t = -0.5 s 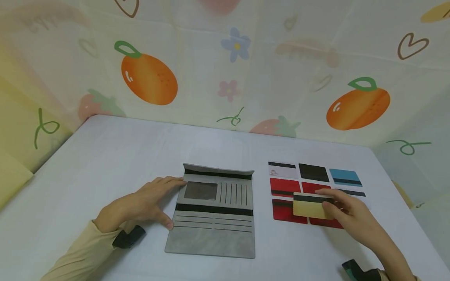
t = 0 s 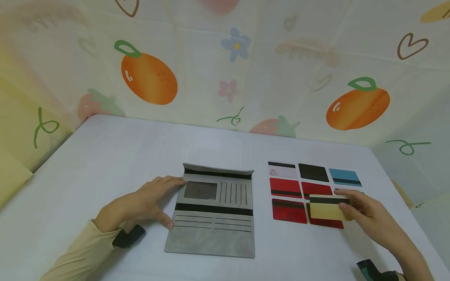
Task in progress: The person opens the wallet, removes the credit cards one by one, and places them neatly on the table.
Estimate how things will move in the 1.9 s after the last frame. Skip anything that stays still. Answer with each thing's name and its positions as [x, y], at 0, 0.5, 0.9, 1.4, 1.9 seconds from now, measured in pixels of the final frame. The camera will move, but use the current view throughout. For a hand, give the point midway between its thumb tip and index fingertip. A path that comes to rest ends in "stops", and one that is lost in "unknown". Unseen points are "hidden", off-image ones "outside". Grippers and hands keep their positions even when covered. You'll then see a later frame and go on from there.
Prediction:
gold card with black stripe: [330, 208] [345, 208] [358, 212] [363, 219] [362, 221]
right hand: [331, 199] [346, 200] [359, 202] [364, 205] [364, 210]

